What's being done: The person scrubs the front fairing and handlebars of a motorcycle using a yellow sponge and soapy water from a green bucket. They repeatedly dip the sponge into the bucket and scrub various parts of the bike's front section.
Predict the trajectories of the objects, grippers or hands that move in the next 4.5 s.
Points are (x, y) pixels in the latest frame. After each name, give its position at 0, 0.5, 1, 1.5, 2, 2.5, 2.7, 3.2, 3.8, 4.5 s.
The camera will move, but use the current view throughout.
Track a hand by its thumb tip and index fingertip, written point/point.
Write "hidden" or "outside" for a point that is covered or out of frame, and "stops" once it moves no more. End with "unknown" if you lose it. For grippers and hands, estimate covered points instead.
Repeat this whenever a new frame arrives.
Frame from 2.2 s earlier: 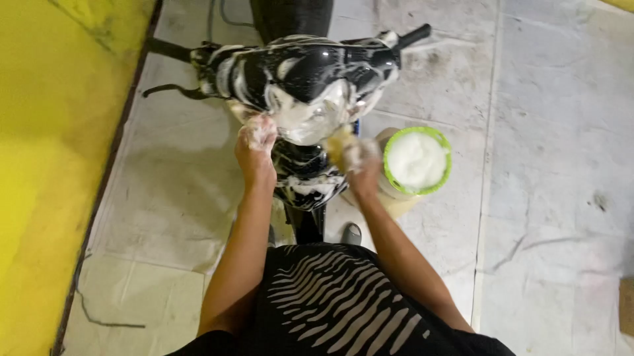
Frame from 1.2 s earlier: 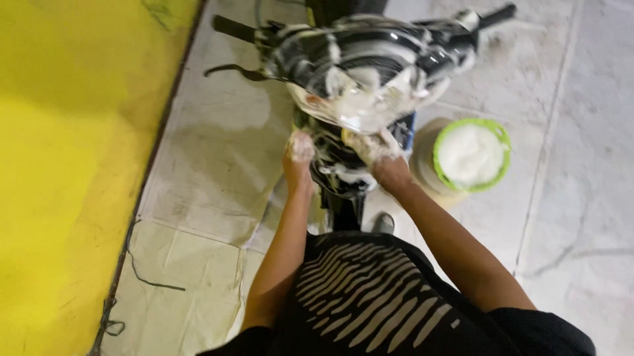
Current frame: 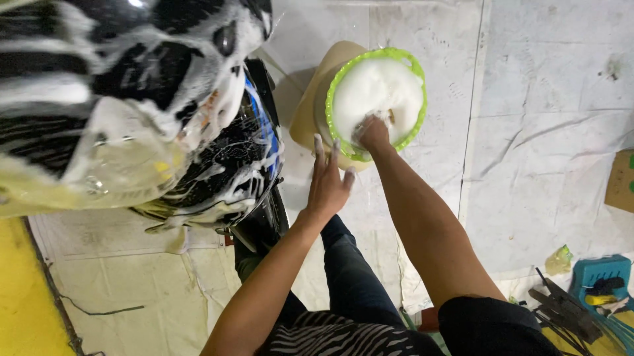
yellow sponge: (378, 121) (375, 125) (400, 115) (415, 111) (403, 96) (341, 98) (244, 141) (178, 153) (90, 188) (115, 143)
left hand: (352, 170)/(338, 139) (327, 170)/(314, 141) (310, 207)/(288, 165) (182, 240)/(141, 204) (150, 222)/(161, 203) (184, 208)/(129, 180) (175, 209)/(138, 178) (100, 241)/(87, 213) (93, 251)/(75, 227) (62, 262)/(50, 239)
right hand: (358, 128)/(363, 129) (377, 113)/(376, 107) (389, 112)/(397, 100) (427, 84)/(419, 87) (412, 67)/(410, 68) (341, 104)/(355, 94) (227, 175)/(242, 151) (180, 198)/(196, 197) (105, 198)/(59, 189) (143, 172)/(159, 168)

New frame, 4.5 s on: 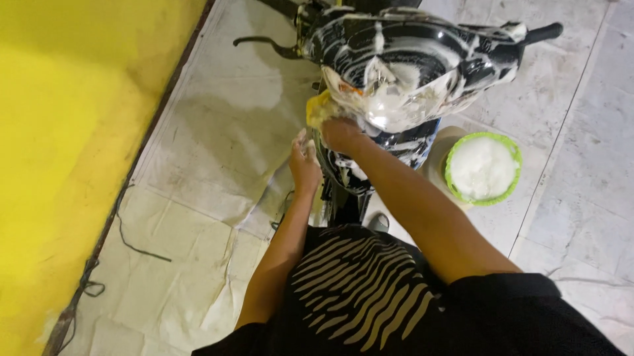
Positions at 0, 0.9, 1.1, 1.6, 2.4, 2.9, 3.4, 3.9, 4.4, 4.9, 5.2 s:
yellow sponge: (321, 109) (367, 140) (346, 128) (402, 143) (394, 157) (413, 143) (445, 136) (406, 173) (435, 148) (402, 191) (384, 189)
left hand: (309, 141)/(303, 129) (352, 135)/(352, 118) (349, 134)/(344, 116) (365, 145)/(357, 123) (374, 146)/(371, 121) (376, 164)/(366, 132) (375, 154)/(367, 126) (373, 152)/(367, 122) (373, 151)/(366, 124) (366, 155)/(362, 127) (342, 166)/(345, 155)
right hand: (323, 133)/(329, 137) (351, 157)/(353, 153) (347, 142)/(350, 149) (380, 152)/(377, 146) (389, 164)/(393, 154) (398, 149)/(405, 134) (431, 130)/(437, 128) (400, 178)/(412, 179) (428, 148)/(435, 146) (397, 188)/(401, 187) (382, 193)/(402, 185)

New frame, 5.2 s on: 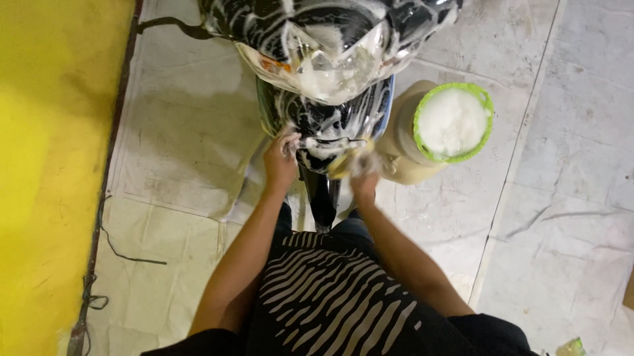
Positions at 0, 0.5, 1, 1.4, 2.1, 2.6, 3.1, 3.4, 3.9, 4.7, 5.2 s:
yellow sponge: (351, 158) (306, 165) (327, 168) (277, 127) (347, 121) (296, 98) (272, 126) (306, 162) (290, 151) (368, 118) (430, 96)
left hand: (293, 143)/(295, 130) (291, 165)/(284, 156) (311, 174)/(318, 173) (263, 147)/(263, 144) (333, 140)/(343, 127) (275, 99)/(263, 75) (280, 133)/(286, 124) (306, 175)/(303, 158) (273, 156)/(267, 145) (292, 103)/(289, 87) (274, 31)/outside
right hand: (350, 163)/(368, 151) (305, 174)/(302, 159) (326, 181)/(324, 174) (271, 172)/(278, 165) (344, 158)/(347, 144) (297, 119)/(300, 117) (270, 142)/(271, 137) (300, 173)/(297, 168) (292, 191)/(297, 181) (360, 133)/(376, 117) (429, 100)/(422, 104)

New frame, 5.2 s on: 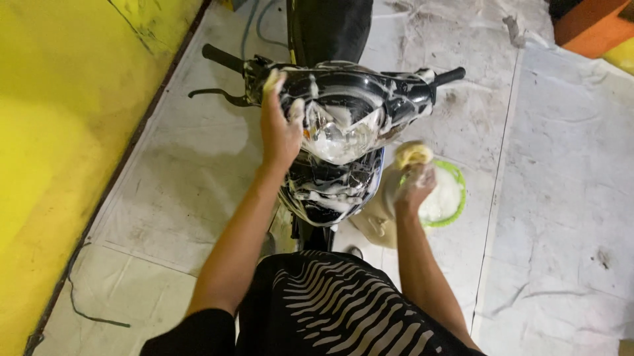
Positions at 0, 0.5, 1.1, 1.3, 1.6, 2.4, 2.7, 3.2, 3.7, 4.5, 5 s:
yellow sponge: (413, 158) (364, 90) (364, 86) (353, 75) (334, 89) (280, 109) (354, 146) (413, 85) (338, 76) (315, 61) (395, 118)
left hand: (301, 100)/(282, 73) (316, 78)/(310, 72) (307, 82)/(305, 73) (307, 81)/(306, 70) (295, 85)/(294, 69) (280, 134)/(293, 130) (269, 115)/(262, 101) (292, 66)/(293, 60) (284, 75)/(286, 60) (294, 73)/(290, 57) (285, 96)/(264, 76)
right hand: (413, 161)/(407, 164) (354, 86)/(371, 74) (365, 87)/(376, 63) (356, 78)/(366, 69) (330, 94)/(335, 70) (290, 131)/(289, 115) (359, 159)/(351, 150) (403, 109)/(413, 87) (344, 95)/(351, 86) (322, 62)/(319, 57) (388, 135)/(401, 122)

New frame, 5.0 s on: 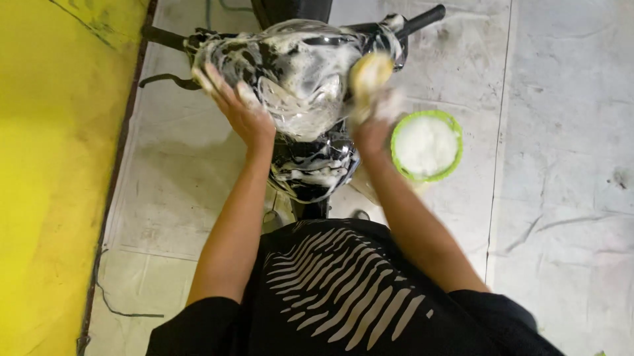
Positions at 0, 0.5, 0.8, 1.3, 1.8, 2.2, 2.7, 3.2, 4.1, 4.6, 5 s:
yellow sponge: (371, 79) (351, 125) (389, 159) (426, 156) (428, 151) hidden hidden hidden hidden hidden (427, 149)
left hand: (238, 80)/(208, 61) (325, 172)/(306, 148) (360, 182)/(348, 154) (374, 174)/(365, 156) (378, 176)/(377, 169) (407, 208)/(405, 204) (466, 194)/(464, 194) (559, 87)/(551, 87) (457, 3)/(452, 6) (445, 69)/(441, 71) (457, 133)/(454, 144)
right hand: (366, 99)/(377, 82) (340, 137)/(356, 119) (387, 165)/(386, 150) (416, 173)/(417, 170) (430, 159)/(430, 151) (515, 172)/(510, 167) outside outside outside (450, 7)/(441, 20) (450, 113)/(426, 124)

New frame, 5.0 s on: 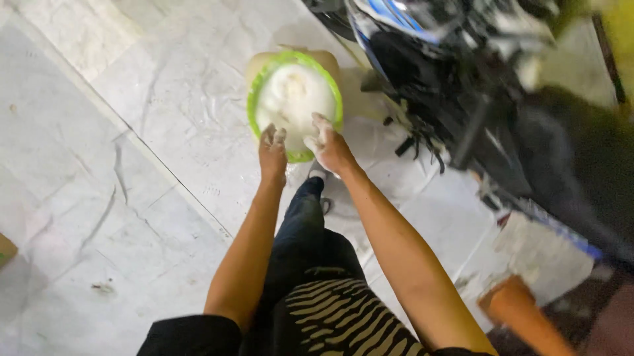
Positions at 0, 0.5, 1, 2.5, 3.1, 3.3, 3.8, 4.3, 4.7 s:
yellow sponge: (294, 85) (297, 83) (287, 110) outside outside outside outside outside outside
left hand: (280, 132)/(270, 127) (274, 111)/(269, 117) (283, 115)/(264, 109) outside outside outside outside outside outside
right hand: (306, 140)/(315, 116) (294, 103)/(306, 90) (284, 123)/(295, 98) outside outside outside outside outside outside

